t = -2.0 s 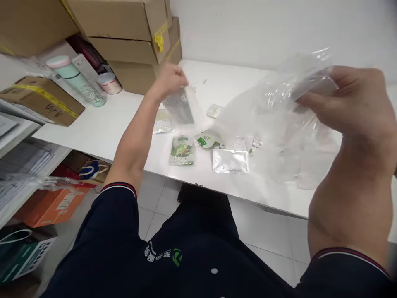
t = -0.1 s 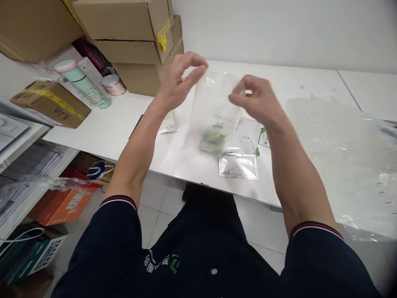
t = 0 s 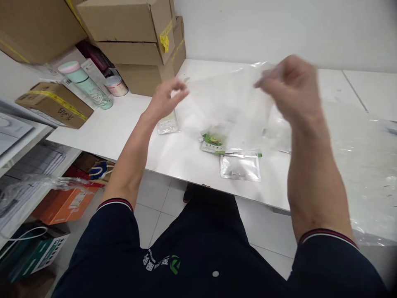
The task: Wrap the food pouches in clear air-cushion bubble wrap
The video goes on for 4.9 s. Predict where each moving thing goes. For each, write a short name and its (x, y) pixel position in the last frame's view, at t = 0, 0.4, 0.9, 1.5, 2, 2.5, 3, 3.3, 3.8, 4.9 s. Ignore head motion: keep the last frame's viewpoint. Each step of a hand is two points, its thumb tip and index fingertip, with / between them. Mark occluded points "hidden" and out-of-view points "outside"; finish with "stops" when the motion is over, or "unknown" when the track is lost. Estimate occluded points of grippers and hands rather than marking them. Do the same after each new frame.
pale green pouch with silver back: (167, 123) (165, 121) hidden hidden (200, 123) (194, 124) (190, 143) (196, 149) (196, 167) (196, 168)
clear air-cushion wrap sheet: (225, 108) (241, 117) (252, 123) (231, 117) (278, 129) (332, 142) (332, 142) (318, 140) (177, 123) (173, 115)
left hand: (187, 104)/(185, 98) (183, 126)/(180, 122) (177, 94)/(176, 100) (233, 41)/(214, 67) (196, 125)/(193, 118) (198, 134)/(193, 127) (196, 155)/(191, 149) (201, 163)/(195, 152) (195, 185)/(196, 164) (182, 123)/(161, 103)
right hand: (262, 83)/(264, 82) (259, 97)/(259, 91) (264, 104)/(265, 81) (222, 89)/(231, 86) unknown

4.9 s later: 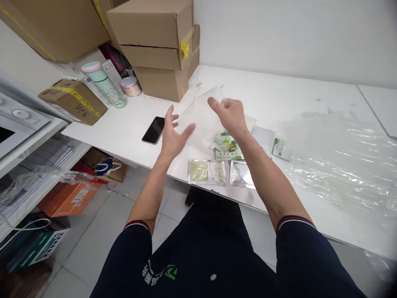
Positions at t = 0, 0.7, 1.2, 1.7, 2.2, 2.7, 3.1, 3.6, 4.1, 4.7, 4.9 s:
pale green pouch with silver back: (207, 172) (207, 172) (204, 172) (204, 169) (201, 171) (219, 163) (181, 163) (180, 167) (181, 156) (179, 160) (177, 164)
clear air-cushion wrap sheet: (202, 120) (200, 135) (193, 141) (196, 140) (195, 139) (198, 144) (193, 142) (191, 145) (187, 145) (184, 147) (181, 153)
left hand: (199, 128)/(179, 106) (175, 131)/(177, 128) (172, 153)/(165, 136) (180, 160)/(182, 156) (185, 157)/(185, 151) (184, 162)/(185, 154) (169, 177)/(165, 161) (166, 171)/(171, 170) (169, 147)/(170, 145) (164, 154)/(172, 155) (169, 175)/(170, 163)
right hand: (207, 95)/(224, 109) (214, 49)/(221, 11) (211, 192)/(215, 169) (210, 189)/(206, 182) (202, 187)/(211, 166) (232, 171)/(218, 155) (192, 170)/(185, 162) (197, 181)/(187, 167) (195, 149)/(198, 148) (194, 162)/(188, 158) (196, 158)/(192, 162)

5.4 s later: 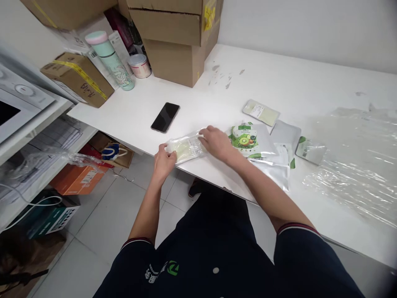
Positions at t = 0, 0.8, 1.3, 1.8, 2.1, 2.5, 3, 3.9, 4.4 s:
pale green pouch with silver back: (185, 149) (184, 160) (194, 151) (206, 113) (203, 108) stops
green fruit-print spout pouch: (246, 141) (246, 141) (246, 141) (246, 141) (246, 141) (246, 141) (246, 141) (267, 129) (205, 174)
clear air-cushion wrap sheet: (189, 147) (189, 153) (195, 148) (207, 113) (203, 108) stops
clear air-cushion wrap sheet: hidden hidden hidden hidden (378, 159) (375, 154) (238, 131) (208, 150) (217, 160)
left hand: (174, 152)/(168, 143) (198, 145)/(188, 145) (206, 141)/(199, 134) (204, 125)/(209, 119) (199, 121)/(204, 117) (207, 125)/(208, 119) unknown
right hand: (198, 138)/(198, 135) (200, 148)/(201, 137) (205, 143)/(199, 141) (207, 120)/(205, 117) (241, 141)/(234, 138) (343, 165)/(345, 160) (200, 142)/(201, 144) (288, 133)/(277, 125) (217, 170)/(214, 171)

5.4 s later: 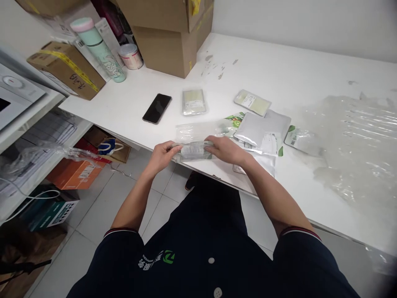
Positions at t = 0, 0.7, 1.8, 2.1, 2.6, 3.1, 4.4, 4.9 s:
green fruit-print spout pouch: (195, 151) (190, 150) (191, 165) (190, 143) (192, 135) (189, 150) (194, 133) (197, 132)
clear air-cushion wrap sheet: (202, 141) (203, 142) (202, 147) (196, 138) (202, 132) (198, 146) (194, 133) (197, 132)
clear air-cushion wrap sheet: hidden hidden hidden hidden hidden hidden (371, 144) (383, 143)
left hand: (181, 148)/(180, 151) (186, 148)/(186, 143) (181, 171)/(187, 166) (181, 144)/(178, 135) (188, 128)/(189, 123) (202, 137)/(193, 138) (202, 129)/(201, 123) (211, 128)/(203, 129)
right hand: (206, 149)/(204, 145) (204, 156)/(196, 148) (206, 172)/(196, 166) (202, 143)/(205, 143) (204, 150)/(201, 141) (209, 152)/(207, 136) (278, 149)/(285, 137) (357, 148)/(357, 139)

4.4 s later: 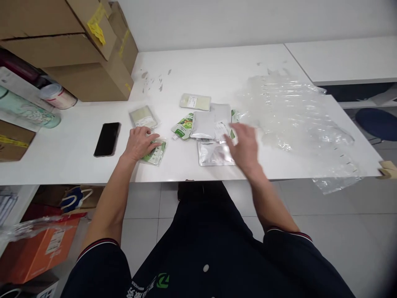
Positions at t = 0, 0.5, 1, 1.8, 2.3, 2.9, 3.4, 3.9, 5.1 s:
green fruit-print spout pouch: (153, 151) (152, 150) (142, 151) stops
pale green pouch with silver back: (204, 125) (204, 125) (204, 125) (204, 125) (204, 132) (180, 161) (183, 163) (177, 168) (169, 162)
clear air-cushion wrap sheet: (153, 151) (152, 150) (142, 151) stops
clear air-cushion wrap sheet: (273, 112) (282, 107) (192, 149) (182, 146) (175, 144) (174, 148) (172, 148) (169, 152) (171, 148)
left hand: (160, 144)/(158, 139) (165, 141)/(160, 144) (175, 140)/(179, 139) unknown
right hand: (223, 138)/(225, 126) (273, 116)/(272, 108) (200, 165)/(197, 150) (215, 149)/(213, 132) (205, 132)/(202, 130) (192, 149)/(194, 152) (194, 154)/(193, 149) (197, 166)/(190, 161) (184, 157)/(179, 157)

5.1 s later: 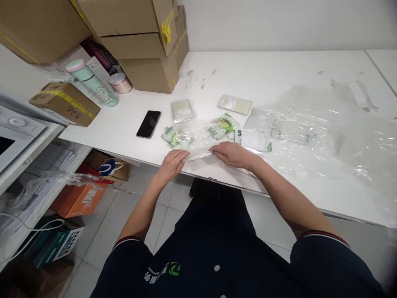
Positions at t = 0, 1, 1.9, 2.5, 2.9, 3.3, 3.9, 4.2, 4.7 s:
pale green pouch with silver back: (198, 154) (198, 149) (198, 142) (202, 104) stops
silver foil pouch: (255, 161) (255, 161) (255, 161) (255, 161) (253, 157) (255, 158) (255, 158) (255, 158) (283, 173)
clear air-cushion wrap sheet: (205, 141) (203, 146) (200, 141) (202, 104) stops
clear air-cushion wrap sheet: (295, 137) (295, 137) (295, 137) (295, 137) (295, 137) (307, 116) (277, 141) (279, 143) (285, 138)
left hand: (186, 159)/(190, 153) (200, 141)/(197, 130) (206, 130)/(197, 132) (205, 114)/(208, 113) (221, 133)/(220, 124) (209, 135)/(213, 135) (239, 155)/(234, 155) (251, 161)/(240, 157) (247, 157)/(272, 154)
right hand: (214, 153)/(208, 152) (210, 138)/(215, 138) (209, 133)/(213, 143) (209, 125)/(210, 124) (275, 164)/(273, 161) (306, 141)/(297, 134) (268, 151)/(260, 145) (264, 156)/(257, 149) (271, 191)/(280, 178)

